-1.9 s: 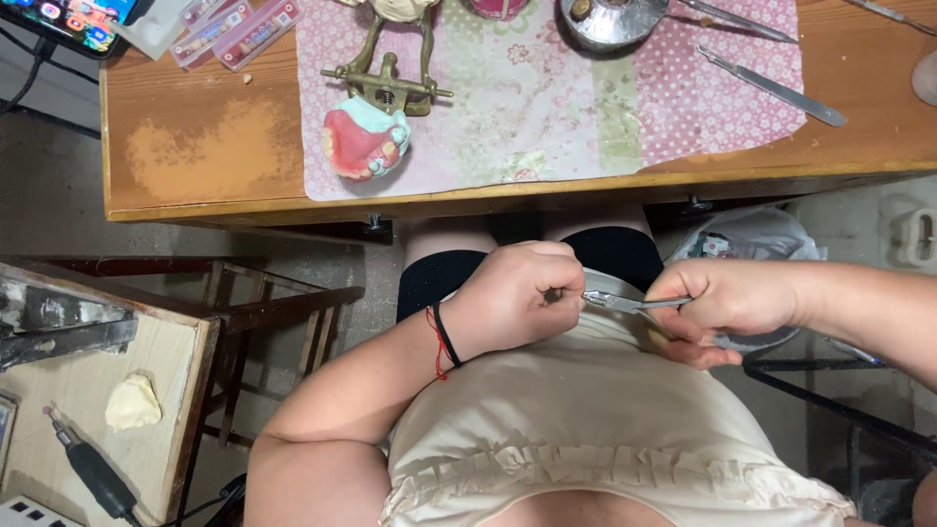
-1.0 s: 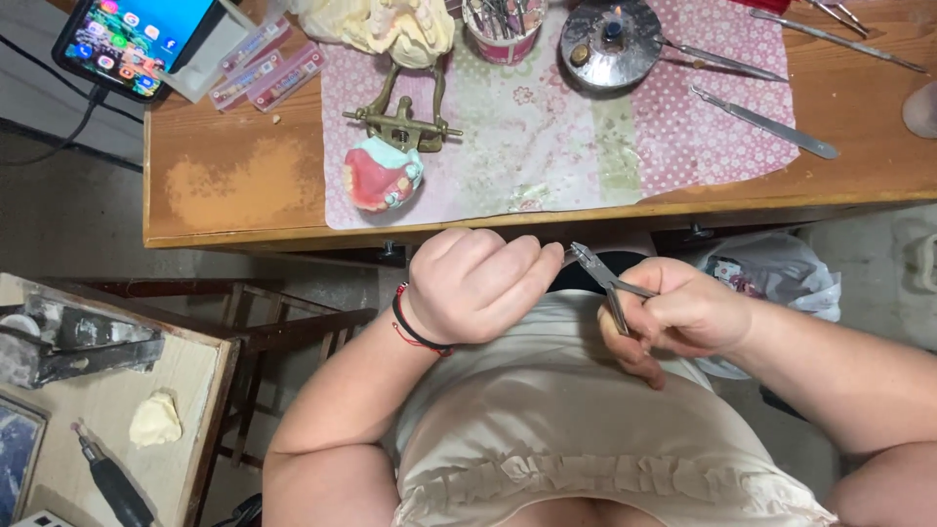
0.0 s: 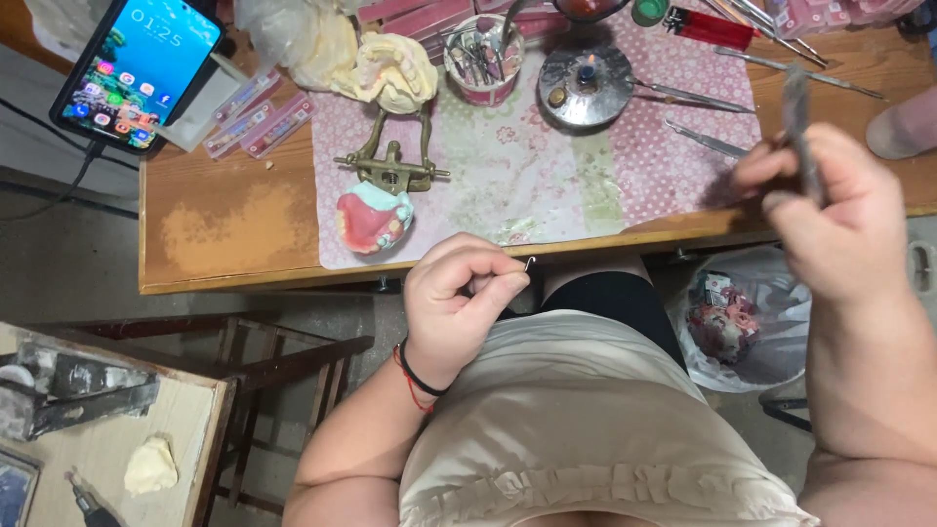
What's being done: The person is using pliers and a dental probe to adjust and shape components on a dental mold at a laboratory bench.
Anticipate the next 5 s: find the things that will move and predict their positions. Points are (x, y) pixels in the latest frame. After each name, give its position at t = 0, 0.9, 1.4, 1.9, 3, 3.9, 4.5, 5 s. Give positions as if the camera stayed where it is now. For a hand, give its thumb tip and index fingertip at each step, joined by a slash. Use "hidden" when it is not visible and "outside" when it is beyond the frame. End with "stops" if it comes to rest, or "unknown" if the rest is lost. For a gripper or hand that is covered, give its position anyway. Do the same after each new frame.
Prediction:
steel pliers: (799, 135) (822, 70) (723, 52) hidden (670, 50) stops
small bent wire clasp: (530, 262) (511, 275) (365, 281) (327, 231) (343, 236) (351, 205) stops
metal dental wax probe: (694, 97) (694, 97) (694, 97) hidden (711, 60) (681, 27) (697, 44) (692, 74)
left hand: (522, 272)/(515, 272) (501, 278)/(500, 288) (359, 280)/(355, 291) (325, 241)/(327, 241) (345, 241)/(346, 244) (348, 210)/(348, 211) stops
right hand: (775, 201)/(745, 181) (788, 107)/(808, 111) (739, 88)/(749, 87) unknown

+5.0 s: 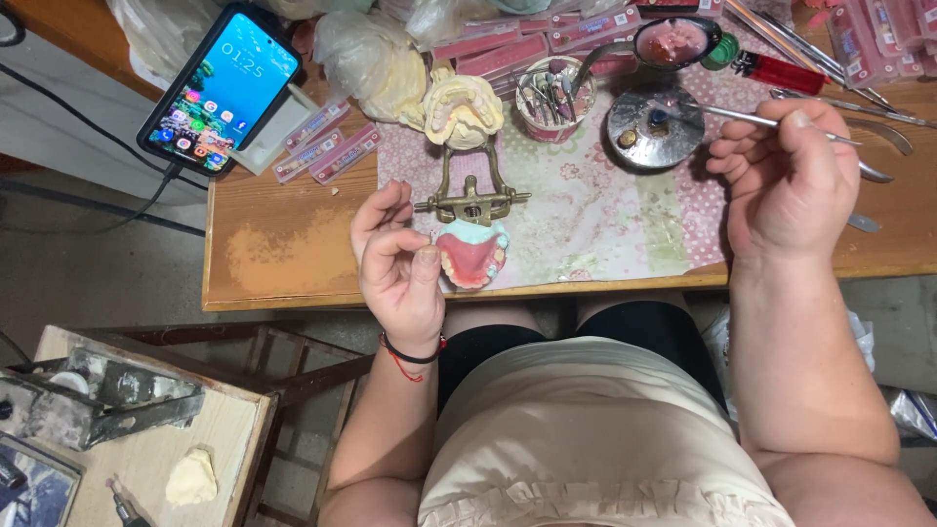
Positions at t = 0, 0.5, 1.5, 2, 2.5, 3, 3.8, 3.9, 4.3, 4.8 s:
metal dental wax probe: (773, 123) (739, 160) (535, 296) (538, 296) (541, 294) (730, 171) (779, 125) (770, 125) (769, 123) (825, 72)
left hand: (430, 247)/(427, 244) (432, 248)/(431, 241) (444, 245)/(442, 244) (441, 244)/(440, 245) (442, 246)/(440, 246) (445, 250)/(444, 244) stops
right hand: (790, 114)/(770, 112) (746, 154)/(728, 155) (553, 321)/(534, 316) (559, 327)/(539, 317) (574, 332)/(548, 311) (756, 174)/(718, 166) (797, 98)/(764, 113) (784, 99)/(751, 115) (790, 96)/(755, 109) (842, 51)/(815, 57)

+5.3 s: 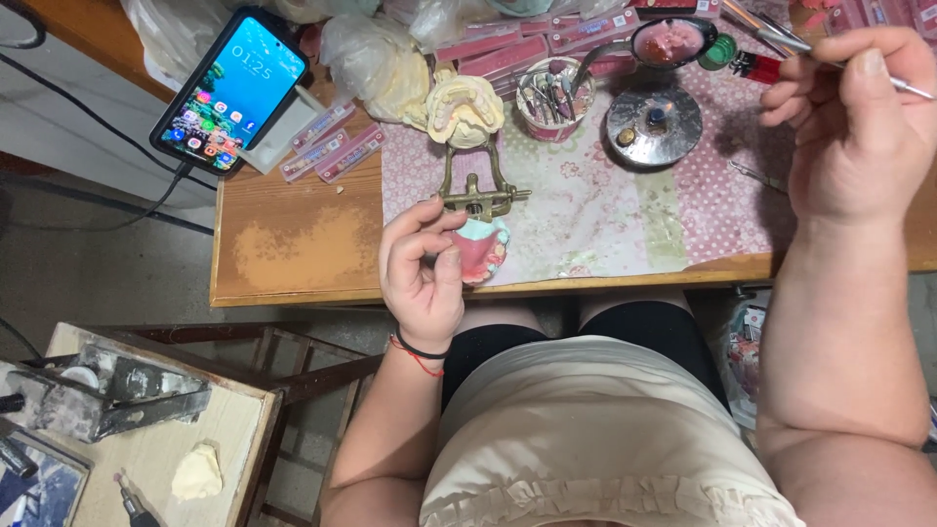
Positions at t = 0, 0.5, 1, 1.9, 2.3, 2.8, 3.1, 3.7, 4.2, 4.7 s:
small bent wire clasp: hidden (449, 250) (457, 250) (435, 261) (425, 270) (442, 263) (441, 256) stops
metal dental wax probe: (849, 64) (770, 133) (740, 129) stops
brass articulator with dental molds: (474, 198) (474, 198) (474, 198) (421, 188) stops
left hand: (448, 249)/(447, 244) (446, 261)/(445, 256) (448, 258)/(448, 260) (423, 263)/(431, 267) (420, 266)/(426, 278) (429, 257)/(438, 278) (426, 253)/(437, 276) (432, 259)/(442, 268) (429, 257)/(447, 264) (440, 260)/(443, 267)
right hand: (858, 56)/(831, 49) (782, 138)/(775, 119) (782, 119)/(772, 118) (434, 253)/(433, 248) (439, 217)/(434, 217) (439, 229)/(433, 230) (438, 238)/(429, 240) (444, 244)/(430, 247) (444, 244)/(430, 247) (445, 256)/(433, 252)

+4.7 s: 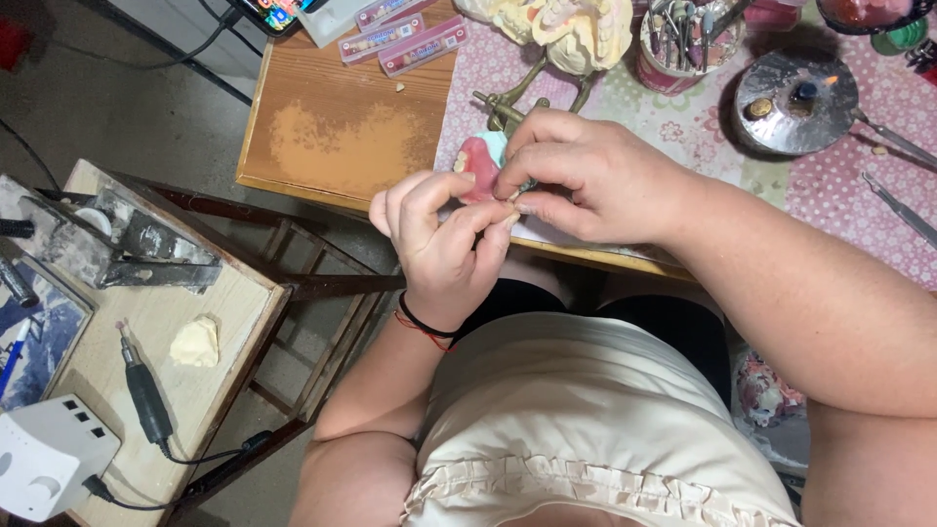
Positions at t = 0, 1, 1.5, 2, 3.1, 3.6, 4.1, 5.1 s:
left hand: (507, 204)/(507, 213) (492, 207)/(480, 199) (490, 205)/(479, 203) (494, 208)/(483, 196) (491, 204)/(482, 202) (492, 202)/(473, 200) stops

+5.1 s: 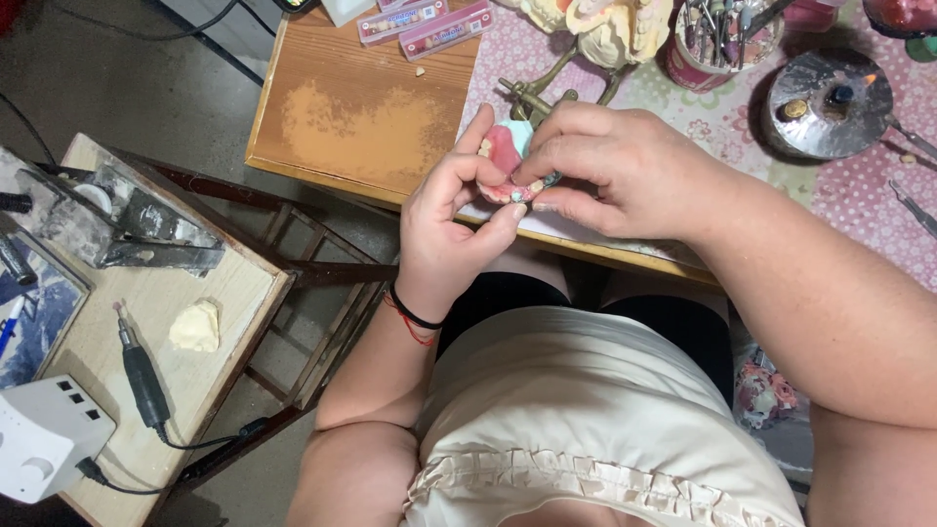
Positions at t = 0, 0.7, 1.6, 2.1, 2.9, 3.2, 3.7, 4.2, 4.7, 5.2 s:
metal dental wax probe: (919, 143) (919, 143) (919, 143) (919, 143) outside (935, 171) (621, 247) (591, 264) (590, 263) (602, 271)
brass articulator with dental molds: (533, 98) (532, 97) (532, 99) (549, 102) (569, 119) stops
left hand: (517, 205)/(500, 191) (513, 203)/(495, 196) (517, 210)/(501, 187) (514, 207)/(501, 189) (520, 206)/(507, 191) (519, 207)/(513, 190) (531, 208)/(526, 199) stops
right hand: (532, 203)/(514, 182) (530, 199)/(512, 179) (534, 197)/(535, 175) (564, 156)/(571, 150) outside (878, 184)/outside (611, 250)/(605, 239) (594, 263)/(578, 263) (594, 261)/(577, 265) (602, 266)/(588, 271)

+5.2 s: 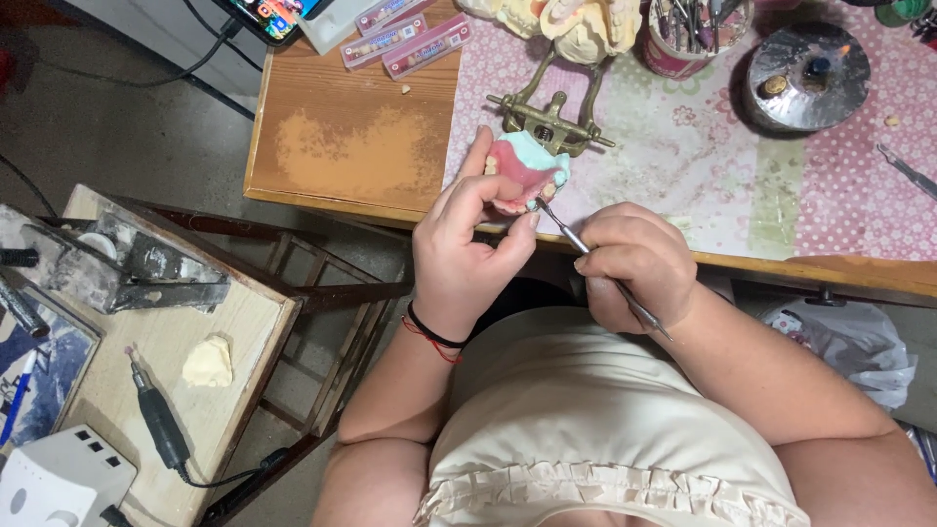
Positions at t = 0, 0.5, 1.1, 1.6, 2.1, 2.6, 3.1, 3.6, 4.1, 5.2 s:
metal dental wax probe: (600, 265) (601, 264) (611, 265) (609, 267) (616, 264) (611, 262) (608, 265) (622, 239) (623, 234) (684, 176)
left hand: (522, 211)/(516, 203) (521, 210)/(518, 206) (521, 211)/(519, 205) (523, 208)/(520, 206) (521, 211)/(519, 207) (524, 220)/(519, 205) (518, 220)/(517, 205) (521, 214)/(521, 193) (516, 213)/(539, 198) (568, 210)/(479, 121)
right hand: (600, 261)/(587, 267) (600, 261)/(586, 268) (608, 257)/(588, 264) (607, 262)/(586, 270) (612, 263)/(590, 260) (607, 261)/(587, 256) (602, 261)/(585, 259) (619, 246)/(602, 231) (618, 248)/(598, 227) (618, 228)/(646, 169)

